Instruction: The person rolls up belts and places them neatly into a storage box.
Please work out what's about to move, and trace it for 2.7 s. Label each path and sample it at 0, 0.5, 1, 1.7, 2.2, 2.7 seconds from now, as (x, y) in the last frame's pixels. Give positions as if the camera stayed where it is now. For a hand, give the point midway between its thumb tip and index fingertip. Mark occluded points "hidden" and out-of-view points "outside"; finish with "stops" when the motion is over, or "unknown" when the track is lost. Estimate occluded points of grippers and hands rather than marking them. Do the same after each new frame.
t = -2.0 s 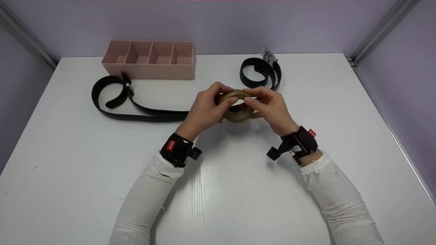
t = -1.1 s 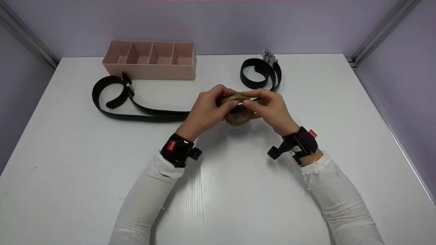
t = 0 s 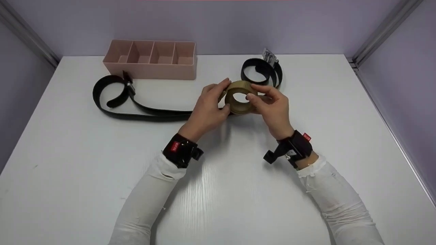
tan woven belt: (240, 98) (230, 99) (236, 112) (238, 105) (237, 104) (227, 85)
left hand: (229, 92) (222, 88) (234, 98) (239, 97) (238, 96) (225, 81)
right hand: (250, 92) (243, 97) (243, 99) (248, 95) (246, 97) (252, 88)

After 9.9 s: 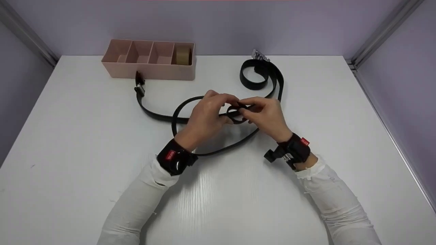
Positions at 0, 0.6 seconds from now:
black belt with silver buckle: (221, 150) (218, 168)
left hand: (235, 110) (220, 108)

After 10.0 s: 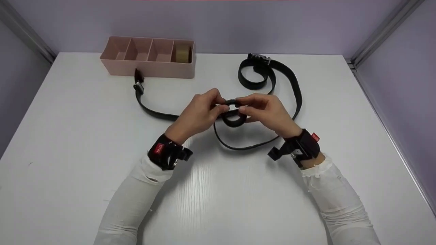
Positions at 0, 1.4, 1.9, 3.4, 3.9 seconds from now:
right hand: (238, 105) (237, 107) (242, 96) (241, 97) (237, 106)

